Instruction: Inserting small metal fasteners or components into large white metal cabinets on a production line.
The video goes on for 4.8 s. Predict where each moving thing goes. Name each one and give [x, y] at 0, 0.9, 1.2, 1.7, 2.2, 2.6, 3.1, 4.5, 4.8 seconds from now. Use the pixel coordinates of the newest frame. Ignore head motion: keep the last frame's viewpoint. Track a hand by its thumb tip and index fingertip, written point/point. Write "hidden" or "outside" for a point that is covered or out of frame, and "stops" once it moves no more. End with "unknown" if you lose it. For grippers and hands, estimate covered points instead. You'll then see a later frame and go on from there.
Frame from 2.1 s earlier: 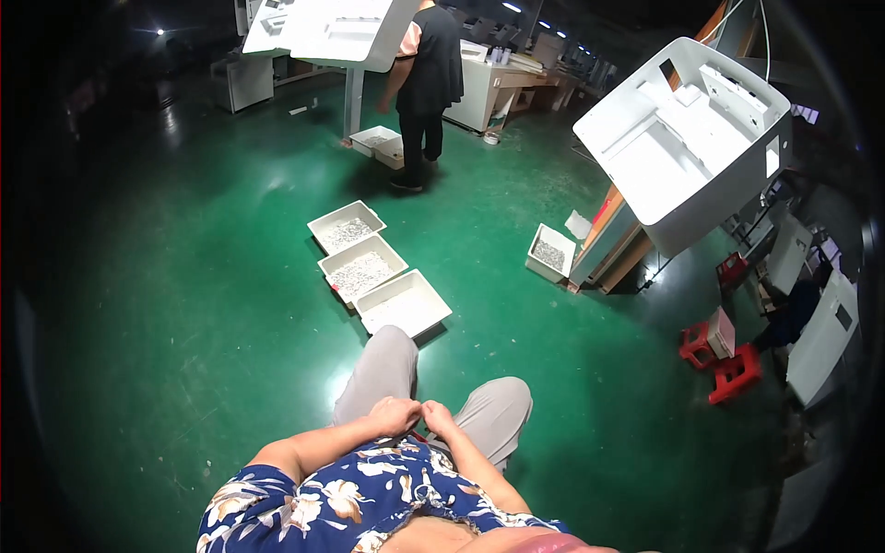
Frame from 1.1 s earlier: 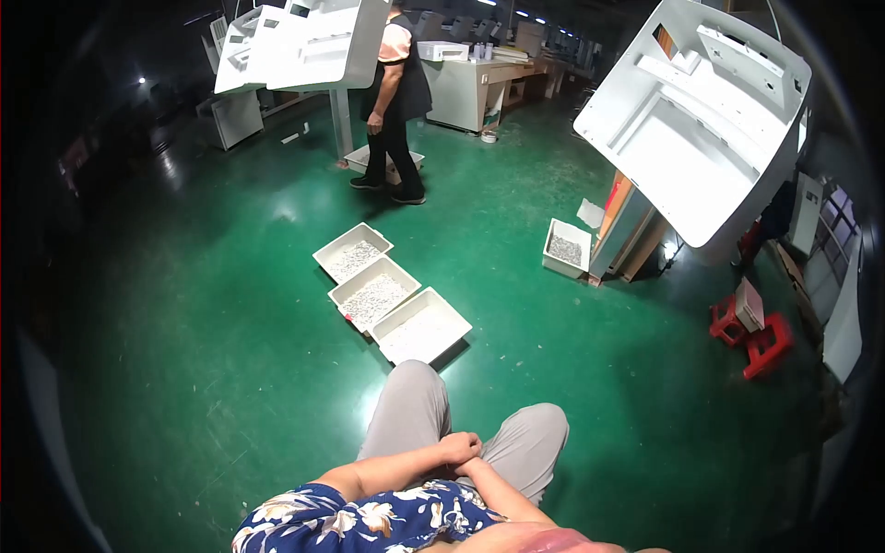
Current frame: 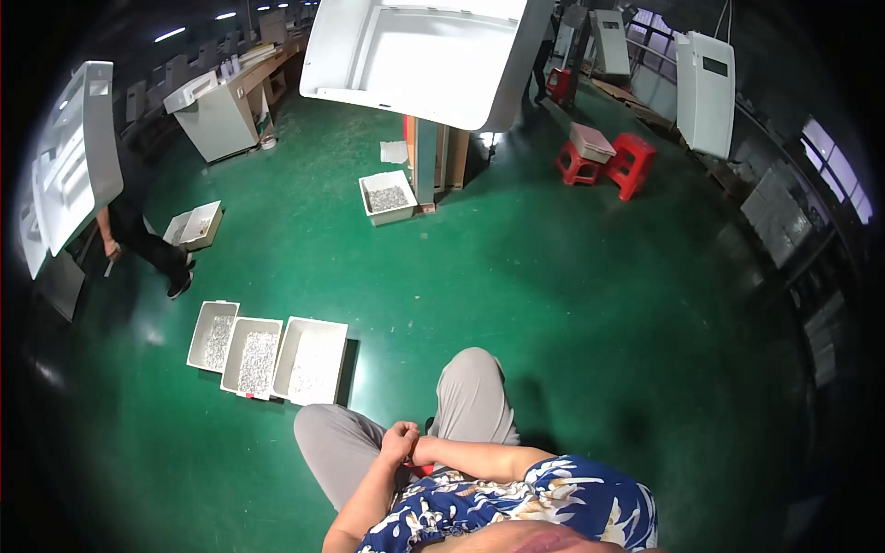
left hand: [414, 430]/[413, 429] [416, 426]/[414, 425] [417, 427]/[417, 425] [414, 422]/[414, 419] [416, 425]/[416, 422] [417, 428]/[415, 427] [315, 382]/[316, 381] [317, 390]/[317, 389] [318, 395]/[317, 394]
right hand: [404, 461]/[398, 456] [408, 460]/[403, 454] [412, 458]/[404, 453] [416, 462]/[411, 455] [413, 461]/[417, 457] [409, 462]/[411, 461] [439, 370]/[436, 365] stops

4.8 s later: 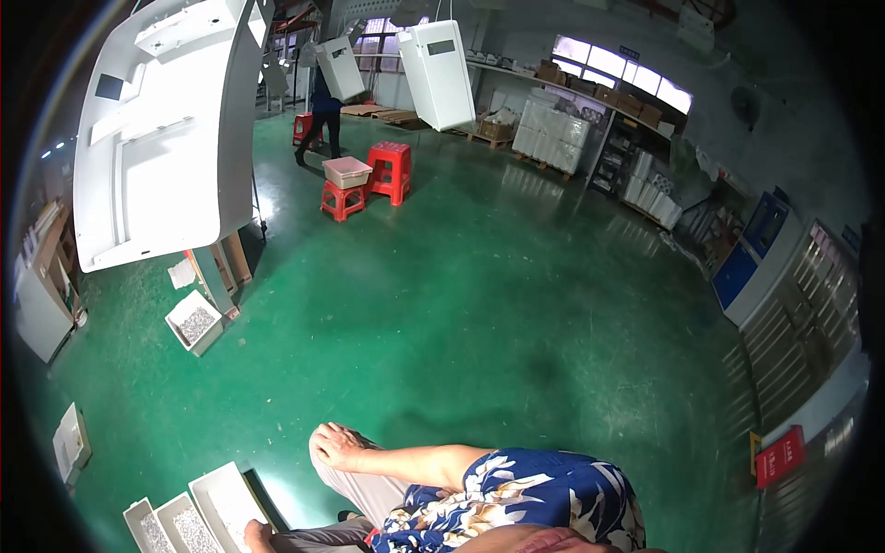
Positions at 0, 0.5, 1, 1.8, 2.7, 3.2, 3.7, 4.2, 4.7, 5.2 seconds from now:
left hand: [258, 532]/[257, 532] [258, 528]/[257, 528] [266, 530]/[262, 530] [307, 520]/[301, 517] [381, 519]/[378, 510] [389, 526]/[383, 517] [379, 521]/[373, 517] outside/[331, 552] outside [333, 481]/[323, 476]
right hand: [319, 451]/[319, 445] [318, 449]/[318, 445] [315, 455]/[315, 449] [314, 460]/[317, 456] [334, 518]/[338, 517] [337, 515]/[341, 513] [337, 512]/[340, 508] [334, 517]/[337, 517] [329, 510]/[329, 506] [321, 488]/[322, 489]

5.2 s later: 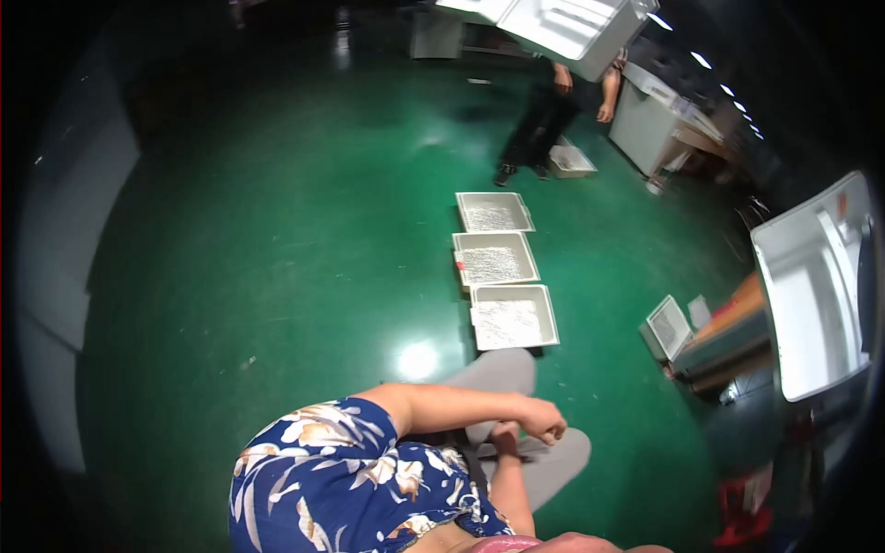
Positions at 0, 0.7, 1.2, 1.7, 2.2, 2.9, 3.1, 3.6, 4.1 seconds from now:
left hand: [549, 446]/[554, 439] [520, 436]/[518, 435] [525, 425]/[526, 424] [527, 429]/[528, 427] [528, 378]/[534, 374] [521, 378]/[526, 374] stops
right hand: [524, 420]/[521, 421] [537, 437]/[537, 436] [509, 417]/[511, 414] [468, 419]/[471, 414] [460, 428]/[465, 425] [488, 417]/[484, 418] stops

